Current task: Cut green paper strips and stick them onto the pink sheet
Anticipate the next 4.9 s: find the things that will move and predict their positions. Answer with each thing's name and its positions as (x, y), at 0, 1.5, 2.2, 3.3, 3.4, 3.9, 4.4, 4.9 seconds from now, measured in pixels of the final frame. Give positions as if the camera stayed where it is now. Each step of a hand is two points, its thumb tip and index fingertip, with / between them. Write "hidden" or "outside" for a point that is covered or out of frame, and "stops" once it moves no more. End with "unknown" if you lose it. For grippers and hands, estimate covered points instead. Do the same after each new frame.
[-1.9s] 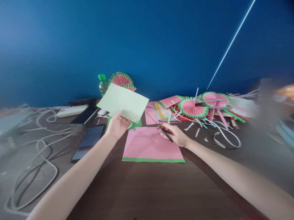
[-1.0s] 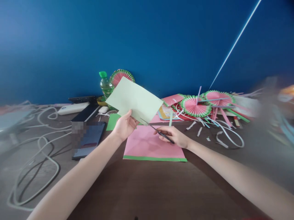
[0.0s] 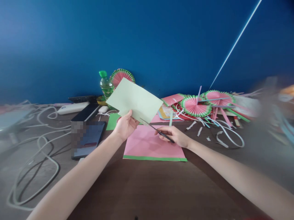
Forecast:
light green paper sheet: (134, 100) (131, 102) (135, 103) (141, 108) stops
black-handled scissors: (158, 131) (161, 130) (157, 126) (160, 123) (160, 123) (159, 123) stops
left hand: (132, 110)/(134, 105) (130, 111)/(129, 110) (135, 112)/(134, 110) (145, 118)/(144, 118) stops
right hand: (159, 137)/(156, 136) (161, 135)/(158, 134) (158, 133)/(156, 131) (160, 130)/(155, 127) (160, 130)/(155, 127) (160, 130)/(156, 128) (162, 128)/(157, 127) (161, 127)/(159, 127)

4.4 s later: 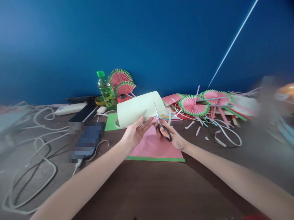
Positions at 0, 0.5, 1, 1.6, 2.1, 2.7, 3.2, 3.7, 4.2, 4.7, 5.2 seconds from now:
light green paper sheet: (140, 108) (139, 107) (139, 107) (130, 109) (128, 111) (130, 116) stops
black-handled scissors: (159, 122) (159, 121) (159, 121) (158, 125) (162, 114) (159, 117) stops
long light green paper strip: (170, 116) (170, 116) (170, 116) (170, 116) (170, 116) (170, 116) (170, 116) (178, 138) (180, 142) stops
short light green paper piece: hidden hidden hidden (147, 128) (147, 128) (154, 130) (161, 132) (159, 131) (156, 135) (152, 138) (148, 140)
pink sheet with green edge: (153, 145) (153, 145) (153, 145) (153, 145) (153, 145) (153, 145) (165, 147) (165, 147) (160, 150) stops
left hand: (144, 118)/(142, 119) (144, 118)/(144, 118) (143, 118)/(143, 119) (133, 114)/(134, 116) (132, 118)/(132, 117) (149, 135)/(150, 132) (163, 152)/(164, 137) (160, 145)/(163, 136) (153, 139)/(157, 140) (150, 140)/(153, 137) (145, 140)/(150, 140)
right hand: (161, 128)/(155, 127) (159, 127)/(157, 127) (158, 128)/(158, 127) (159, 132)/(154, 126) (167, 122)/(163, 112) (172, 119)/(162, 116) (173, 118)/(164, 116) (172, 137)/(177, 130) (167, 128)/(173, 128) (166, 144)/(165, 136) (162, 139)/(162, 138)

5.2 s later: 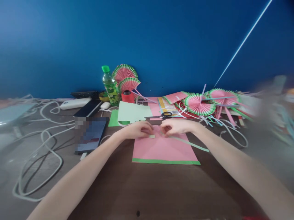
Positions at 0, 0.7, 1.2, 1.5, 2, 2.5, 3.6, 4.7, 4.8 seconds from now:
long light green paper strip: (186, 142) (190, 149) (188, 148) (183, 149) (184, 148) (178, 149) stops
short light green paper piece: (152, 136) (153, 140) (150, 140) (152, 141) (153, 142) (153, 142) (146, 147) stops
pink sheet with green edge: (164, 146) (164, 146) (164, 146) (169, 151) (175, 148) stops
left hand: (149, 136)/(154, 137) (151, 139)/(152, 138) (147, 140)/(149, 138) (149, 140)/(151, 139) (149, 142)/(150, 141) (150, 140)/(149, 140) (149, 145)/(148, 143) (148, 143)/(148, 144) (148, 143)/(148, 144)
right hand: (166, 136)/(166, 135) (166, 142)/(166, 137) (169, 138)/(171, 133) (163, 143)/(166, 137) (165, 144)/(168, 136) (168, 147)/(171, 139) (170, 150)/(174, 141) stops

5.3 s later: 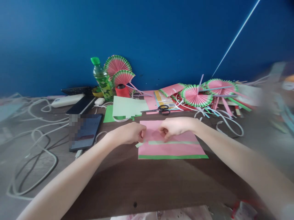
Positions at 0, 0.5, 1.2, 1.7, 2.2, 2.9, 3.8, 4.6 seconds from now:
black-handled scissors: (158, 110) (158, 110) (158, 110) (159, 110) (163, 112) (160, 120) (160, 120) (165, 108)
short light green paper piece: (139, 144) (138, 144) (146, 141) (144, 126) (138, 119) (141, 119) (140, 118) (142, 142)
left hand: (141, 141)/(140, 140) (141, 140)/(144, 139) (144, 136)/(143, 135) (144, 122)/(145, 122) (138, 115)/(136, 115) (141, 116)/(139, 117) (139, 115)/(139, 116) (146, 141)/(145, 141)
right hand: (166, 142)/(168, 137) (164, 137)/(165, 137) (161, 115)/(159, 117) (166, 112)/(161, 110) (169, 116)/(162, 112) (165, 122)/(160, 121) (167, 121)/(162, 122) (172, 111)/(168, 106)

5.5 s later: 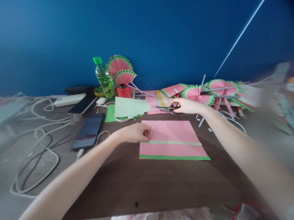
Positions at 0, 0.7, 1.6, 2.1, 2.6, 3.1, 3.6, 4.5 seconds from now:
light green paper sheet: (131, 107) (131, 107) (131, 107) (131, 107) (131, 107) (131, 107) (133, 100) (144, 108)
white tape roll: (122, 118) (122, 118) (122, 118) (122, 118) (122, 118) (122, 114) (123, 110) (139, 107)
left hand: (148, 141)/(148, 140) (149, 140)/(147, 140) (149, 140)/(146, 139) (148, 141)/(146, 139) (147, 139)/(146, 139) (122, 120)/(121, 120) (124, 108)/(121, 111) (137, 104)/(139, 98)
right hand: (173, 112)/(170, 107) (174, 111)/(170, 107) (174, 113)/(170, 107) (175, 113)/(170, 109) (175, 113)/(171, 109) (173, 111)/(168, 105) (171, 105)/(167, 102) (161, 108)/(156, 107)

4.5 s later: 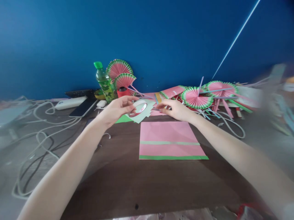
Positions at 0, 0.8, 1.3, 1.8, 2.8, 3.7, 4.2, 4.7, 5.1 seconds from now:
black-handled scissors: (163, 111) (165, 112) (168, 111) (169, 105) (165, 108) (163, 112) (165, 108) (168, 108) (168, 113)
white tape roll: (137, 109) (145, 112) (149, 110) (143, 113) (139, 113) (139, 114) (142, 116) (137, 115) (138, 118)
left hand: (136, 107)/(138, 100) (146, 116)/(147, 106) (141, 110)/(143, 105) (140, 110)/(141, 106) (142, 112)/(137, 111) (142, 115)/(141, 111) (141, 113)/(140, 110) (140, 112)/(139, 111) (141, 113)/(142, 112)
right hand: (160, 110)/(156, 109) (167, 106)/(161, 102) (175, 113)/(172, 109) (175, 108)/(170, 104) (167, 114)/(163, 108) (168, 115)/(164, 112) (169, 111)/(164, 109) (173, 110)/(165, 108) (173, 117)/(167, 115)

